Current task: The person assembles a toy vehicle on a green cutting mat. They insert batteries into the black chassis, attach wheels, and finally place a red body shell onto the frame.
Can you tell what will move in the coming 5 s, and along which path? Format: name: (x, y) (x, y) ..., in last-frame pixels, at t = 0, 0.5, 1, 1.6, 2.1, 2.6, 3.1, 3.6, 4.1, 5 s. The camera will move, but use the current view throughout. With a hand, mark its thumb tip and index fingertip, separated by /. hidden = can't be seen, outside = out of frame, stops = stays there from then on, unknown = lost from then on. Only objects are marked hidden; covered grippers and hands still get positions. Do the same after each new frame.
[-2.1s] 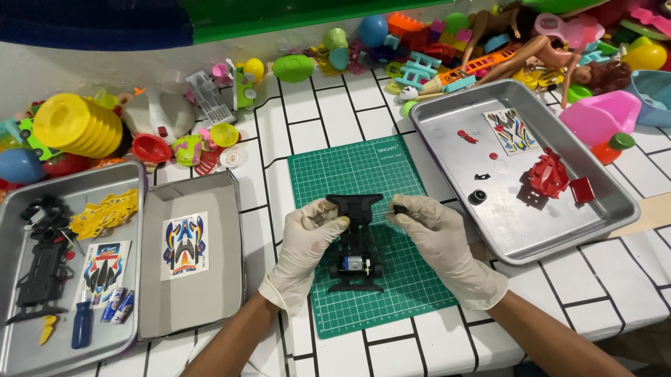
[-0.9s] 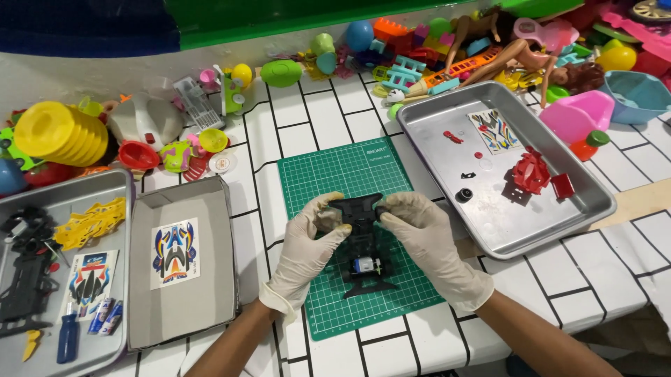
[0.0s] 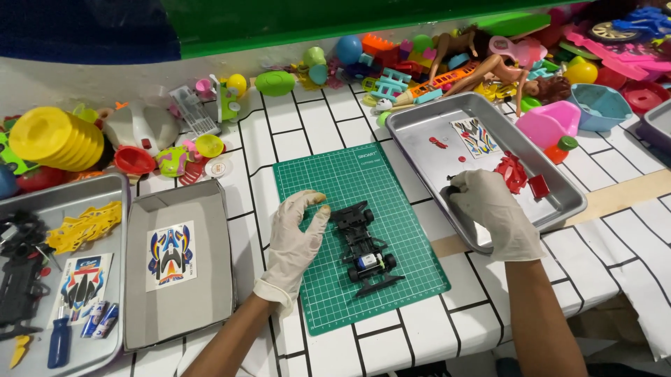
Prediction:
small black wheel: (453, 192) (398, 205) (323, 224) (333, 224) (333, 222) hidden hidden hidden hidden hidden
red car body shell: (511, 171) (511, 171) (511, 171) (511, 171) (511, 171) (511, 171) (511, 171) (502, 162) (493, 153) (430, 137)
left hand: (329, 208)/(324, 197) (351, 229)/(346, 212) (326, 234)/(330, 217) (331, 234)/(333, 219) (334, 235)/(330, 217) (334, 235)/(331, 221) (337, 233)/(333, 219) (338, 233)/(332, 215) (346, 225)/(342, 212) (340, 221)/(341, 211)
right hand: (455, 199)/(453, 185) (344, 225)/(340, 217) (373, 220)/(369, 200) (370, 221)/(367, 206) (372, 220)/(371, 203) (372, 220)/(371, 206) (372, 220)/(372, 206) (499, 176)/(503, 166) (508, 164)/(518, 148) (442, 151)/(443, 137)

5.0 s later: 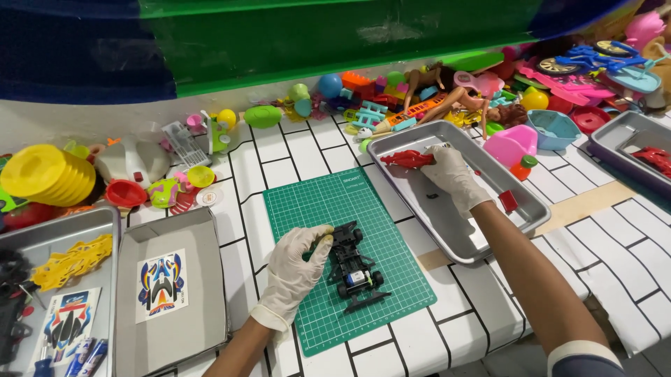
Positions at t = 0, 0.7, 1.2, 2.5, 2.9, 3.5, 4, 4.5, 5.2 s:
red car body shell: (409, 159) (336, 200) (335, 211) (342, 223) stops
left hand: (330, 238)/(331, 229) (342, 237)/(336, 229) (312, 222)/(310, 209) (315, 223)/(311, 214) (318, 227)/(314, 212) (314, 224)/(306, 212) (311, 226)/(303, 211) (317, 228)/(312, 215) (316, 225)/(311, 214)
right hand: (421, 171)/(421, 158) (337, 234)/(343, 220) (342, 232)/(344, 195) (361, 240)/(344, 207) (357, 242)/(343, 207) (356, 249)/(343, 212) (356, 244)/(344, 210) (360, 239)/(347, 209) (364, 239)/(350, 217)

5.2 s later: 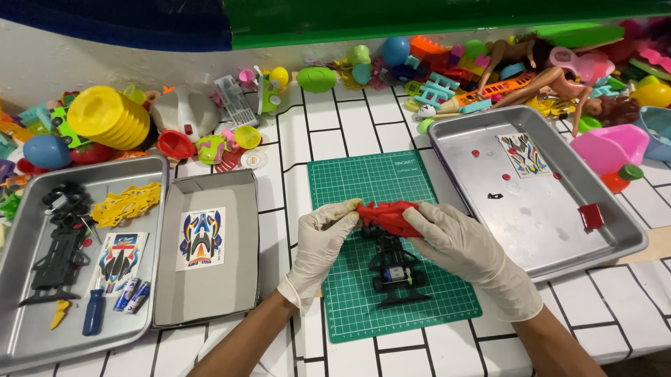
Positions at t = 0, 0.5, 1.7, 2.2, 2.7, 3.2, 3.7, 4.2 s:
red car body shell: (393, 219) (392, 224) (398, 223) (396, 223) (411, 209) (424, 248) (393, 241) (392, 241)
left hand: (363, 212)/(358, 198) (356, 214)/(356, 201) (370, 225)/(366, 208) (373, 227)/(365, 209) (365, 218)/(348, 179) (381, 243)/(365, 222) (372, 237)/(368, 214) (360, 222)/(369, 208)
right hand: (413, 234)/(403, 209) (405, 244)/(402, 210) (417, 238)/(409, 216) (416, 238)/(409, 219) (425, 232)/(421, 201) (437, 277)/(441, 240) (402, 269)/(405, 240) (402, 269)/(404, 242)

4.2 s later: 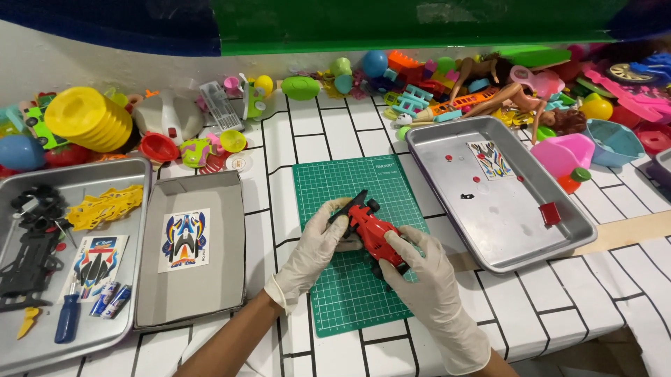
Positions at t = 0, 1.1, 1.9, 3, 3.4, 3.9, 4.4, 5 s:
black toy car chassis: (374, 241) (379, 243) (360, 237) (364, 233) (387, 238) stops
small black wheel: (372, 206) (376, 212) (352, 210) (339, 210) (376, 221) stops
red car body shell: (377, 235) (375, 238) (391, 241) (392, 243) (390, 242) (392, 241) (388, 248) (384, 251)
small curved red plastic piece: hidden hidden (335, 218) (334, 215) (345, 213) (347, 210) (362, 228) (351, 226)
left hand: (348, 215)/(355, 204) (352, 223)/(367, 219) (343, 219)/(340, 190) (325, 212)/(329, 209) (336, 216)/(335, 230) (347, 215)/(348, 206) (362, 238)/(369, 223) (354, 231)/(355, 219)
right hand: (386, 261)/(388, 234) (387, 262)/(389, 238) (402, 265)/(402, 234) (399, 268)/(403, 238) (399, 267)/(407, 238) (402, 267)/(411, 235) (399, 271)/(404, 242) (398, 274)/(403, 248)

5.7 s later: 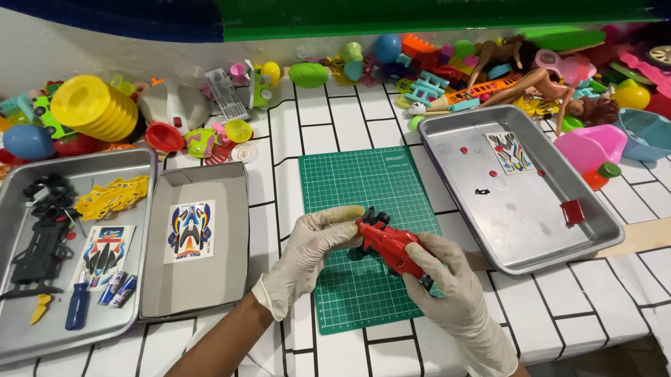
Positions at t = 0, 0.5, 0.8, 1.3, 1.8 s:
small curved red plastic piece: (360, 224) (362, 231) (361, 235) stops
left hand: (358, 228)/(362, 213) (356, 236)/(364, 223) (356, 239)/(363, 226) (355, 239)/(361, 226) (357, 242)/(360, 233)

